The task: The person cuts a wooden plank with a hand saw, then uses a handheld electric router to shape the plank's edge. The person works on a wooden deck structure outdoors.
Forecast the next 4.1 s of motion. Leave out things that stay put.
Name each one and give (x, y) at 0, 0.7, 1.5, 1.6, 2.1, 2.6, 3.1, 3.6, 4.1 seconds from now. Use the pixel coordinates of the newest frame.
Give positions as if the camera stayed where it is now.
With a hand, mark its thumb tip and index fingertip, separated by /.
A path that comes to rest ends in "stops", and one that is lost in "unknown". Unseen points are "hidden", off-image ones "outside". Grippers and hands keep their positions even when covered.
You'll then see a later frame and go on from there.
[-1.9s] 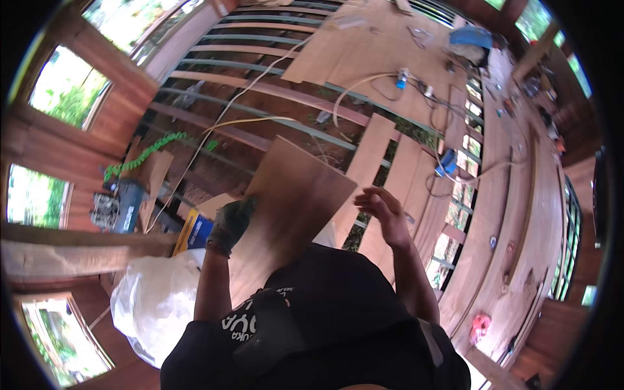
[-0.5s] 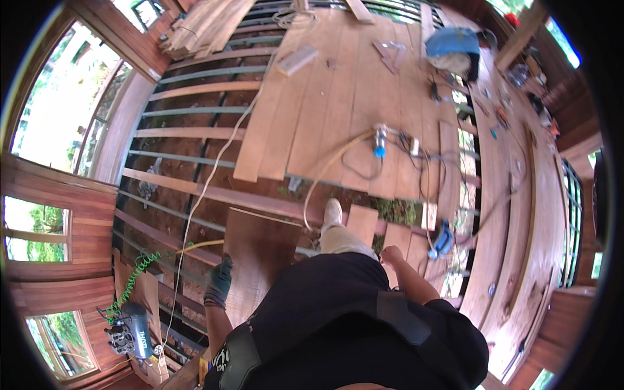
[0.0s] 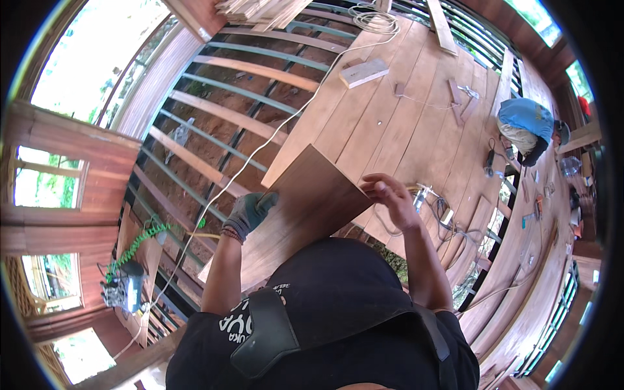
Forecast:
short wooden plank: (288, 210) (361, 50) (378, 100) (373, 104) (371, 111) (383, 112) (387, 103) (387, 103) (380, 112)
blue and silver electric router: (420, 198) (420, 198) (420, 198) (420, 198) (416, 204) (426, 178) (423, 144) (419, 155) (421, 156)
left hand: (274, 196)/(265, 207) (352, 63)/(346, 64) (392, 102)/(384, 95) (387, 109)/(380, 100) (382, 119)/(377, 110) (400, 127)/(401, 122) (409, 150)/(408, 155) (397, 133)/(398, 128) (393, 129)/(387, 125)
right hand: (379, 183)/(365, 183) (382, 96)/(387, 96) (408, 183)/(398, 180) (409, 209)/(396, 208) (415, 219)/(413, 217) (423, 192)/(424, 194) (416, 153)/(421, 155) (422, 172)/(420, 164) (421, 171)/(422, 171)

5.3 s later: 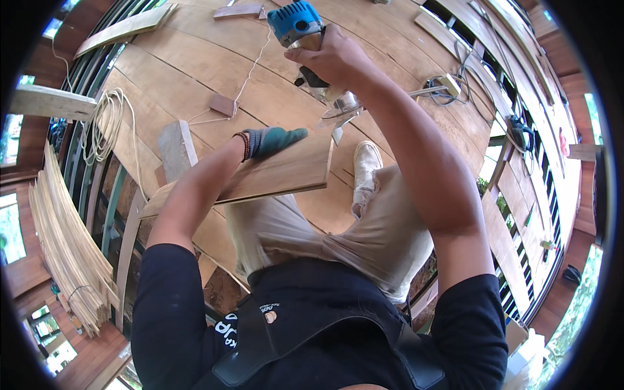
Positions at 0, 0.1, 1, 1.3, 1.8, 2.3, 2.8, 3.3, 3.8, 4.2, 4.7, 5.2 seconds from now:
short wooden plank: (255, 175) (259, 179) (184, 193) (243, 151) (253, 143) (256, 146) (254, 151) (252, 152) (251, 147) (227, 122) (247, 156) (246, 156)
blue and silver electric router: (312, 57) (319, 59) (311, 65) (306, 63) (280, 65) (284, 71) (285, 74) (283, 73) (288, 70) (320, 37) (275, 39) (271, 60)
left hand: (305, 132)/(289, 149) (303, 130)/(289, 137) (276, 151)/(270, 144) (263, 148)/(257, 137) (242, 155)/(241, 139) (246, 159)/(243, 142) (247, 161)/(244, 146) (245, 161)/(243, 147) (243, 159)/(240, 143) (202, 109)/(194, 114) (263, 113)/(262, 113) (260, 124)/(269, 123)
right hand: (285, 57)/(324, 38) (294, 56)/(332, 40) (281, 63)/(308, 59) (275, 56)/(303, 58) (263, 59)/(301, 40) (266, 72)/(309, 49) (268, 76)/(307, 56) (263, 76)/(298, 61) (265, 67)/(303, 56) (308, 10)/(338, 2) (270, 45)/(296, 15) (260, 74)/(287, 37)

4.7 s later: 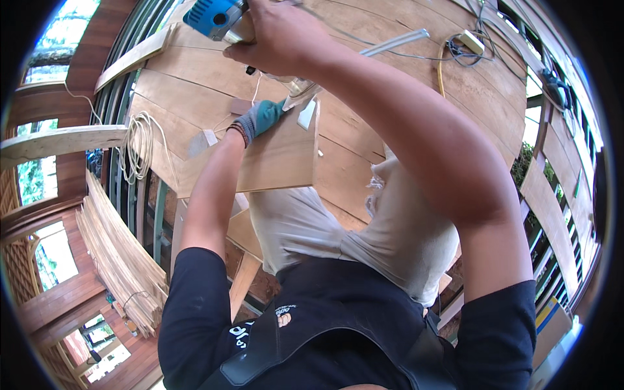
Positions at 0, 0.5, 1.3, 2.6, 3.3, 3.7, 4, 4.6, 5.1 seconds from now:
short wooden plank: (263, 156) (257, 157) (236, 161) (229, 142) (256, 158) (243, 164) (245, 154) (242, 128) (244, 128)
blue and silver electric router: (249, 39) (258, 59) (245, 52) (237, 35) (254, 43) (297, 61) (303, 67) (288, 72) (279, 68)
left hand: (280, 109)/(280, 108) (276, 121)/(286, 118) (263, 123)/(266, 125) (255, 112)/(262, 107) (265, 102)/(267, 104) (284, 189)/(290, 151) (263, 158)/(259, 145) (240, 132)/(234, 121) (240, 131)/(234, 122)
right hand: (238, 49)/(258, 9) (248, 76)/(266, 32) (237, 73)/(256, 37) (242, 44)/(253, 15) (244, 45)/(260, 22) (264, 43)/(288, 19) (271, 47)/(300, 31) (258, 49)/(283, 40) (256, 51)/(284, 33)

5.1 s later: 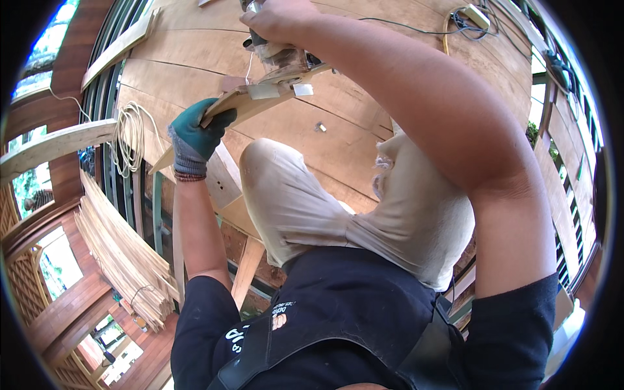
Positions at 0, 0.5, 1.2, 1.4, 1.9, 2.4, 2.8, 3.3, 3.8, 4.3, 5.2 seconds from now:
short wooden plank: (237, 107) (234, 117) (214, 158) (216, 161) (231, 161) (232, 145) (246, 137) (285, 139) (262, 152) (262, 152) (291, 148)
blue and silver electric router: (273, 39) (264, 37) outside outside outside outside outside outside outside (454, 12) outside
thick grey wooden block: (222, 175) (222, 175) (222, 175) (222, 175) (222, 175) (222, 175) (222, 175) (222, 175) (195, 151) (217, 143) (249, 146)
left hand: (233, 110)/(225, 101) (238, 120)/(229, 112) (259, 143)/(243, 126) (272, 149)/(245, 137) (239, 172)/(242, 183) (214, 178)/(204, 190) (223, 172)/(226, 183) (241, 157)/(247, 170) (200, 157)/(188, 164) (202, 154)/(188, 168) (283, 163)/(276, 154)
right hand: (246, 21)/(277, 1) (242, 34)/(283, 3) outside outside outside outside outside outside outside (441, 11)/outside outside

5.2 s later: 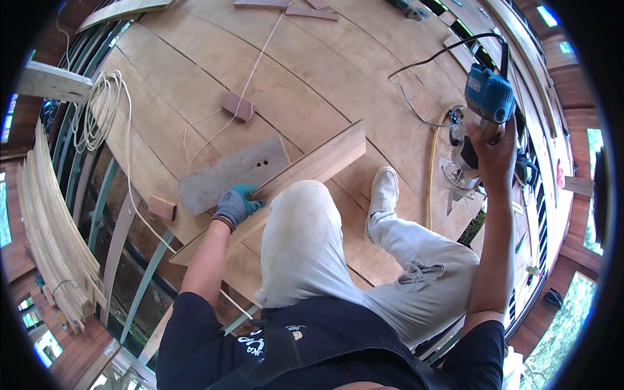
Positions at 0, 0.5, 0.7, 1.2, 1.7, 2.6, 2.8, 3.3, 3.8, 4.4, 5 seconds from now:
short wooden plank: (273, 190) (244, 175) (245, 180) (250, 175) (256, 169) stops
blue and silver electric router: (481, 125) (487, 118) (494, 121) (502, 124) (526, 142) (427, 159) (433, 161) (437, 167) (404, 165) (418, 153) (418, 131)
left hand: (266, 204)/(258, 192) (218, 200)/(231, 182) (233, 212)/(236, 187) (260, 203)/(261, 166) (295, 149)/(281, 129) (394, 174)/(391, 142) (391, 161)/(385, 129) (436, 170)/(436, 148) (405, 172)/(405, 139) (417, 163)/(419, 136) (423, 135)/(431, 120)
right hand: (469, 124)/(491, 100) (478, 116)/(495, 101) (483, 119)/(500, 102) (500, 127)/(509, 105) (542, 143)/(526, 111) (409, 165)/(418, 143) (416, 165)/(424, 147) (403, 170)/(412, 148) (376, 177)/(405, 144) (388, 162)/(411, 137) (390, 137)/(410, 122)

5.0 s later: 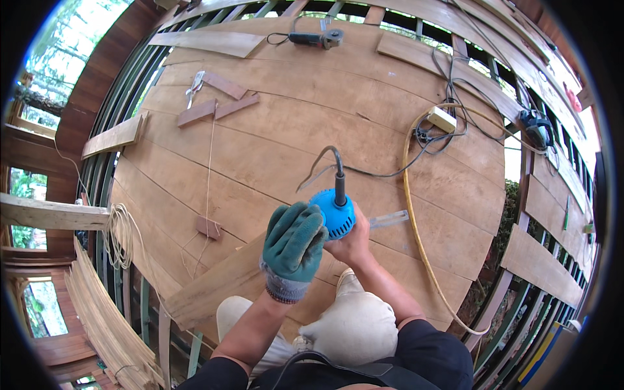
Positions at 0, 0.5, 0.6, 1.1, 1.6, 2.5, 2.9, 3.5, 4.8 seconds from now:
blue and silver electric router: (330, 216) (327, 208) (310, 219) (254, 247) (228, 271) (227, 269) (226, 268) (223, 272) (158, 300)
cream power strip: (442, 120) (442, 120) (442, 120) (442, 120) (437, 119) (432, 215) (444, 212) stops
black power plugs with cords: hidden hidden hidden hidden (429, 146) (429, 146) (429, 146) (413, 173) (468, 224)
left hand: (320, 231)/(316, 214) (319, 236)/(283, 191) (330, 239)/(301, 198) (261, 250)/(241, 227) (225, 272)/(216, 254) (218, 270)/(211, 246) (222, 268)/(214, 244) (217, 276)/(207, 249) (134, 308)/(137, 277)
right hand: (311, 231)/(333, 199) (309, 224)/(324, 198) (300, 234)/(312, 202) (417, 130)/(423, 120) (438, 136)/(443, 115) (436, 233)/(440, 216) (426, 197)/(426, 191) (403, 180)/(405, 168) (472, 208)/(472, 214)

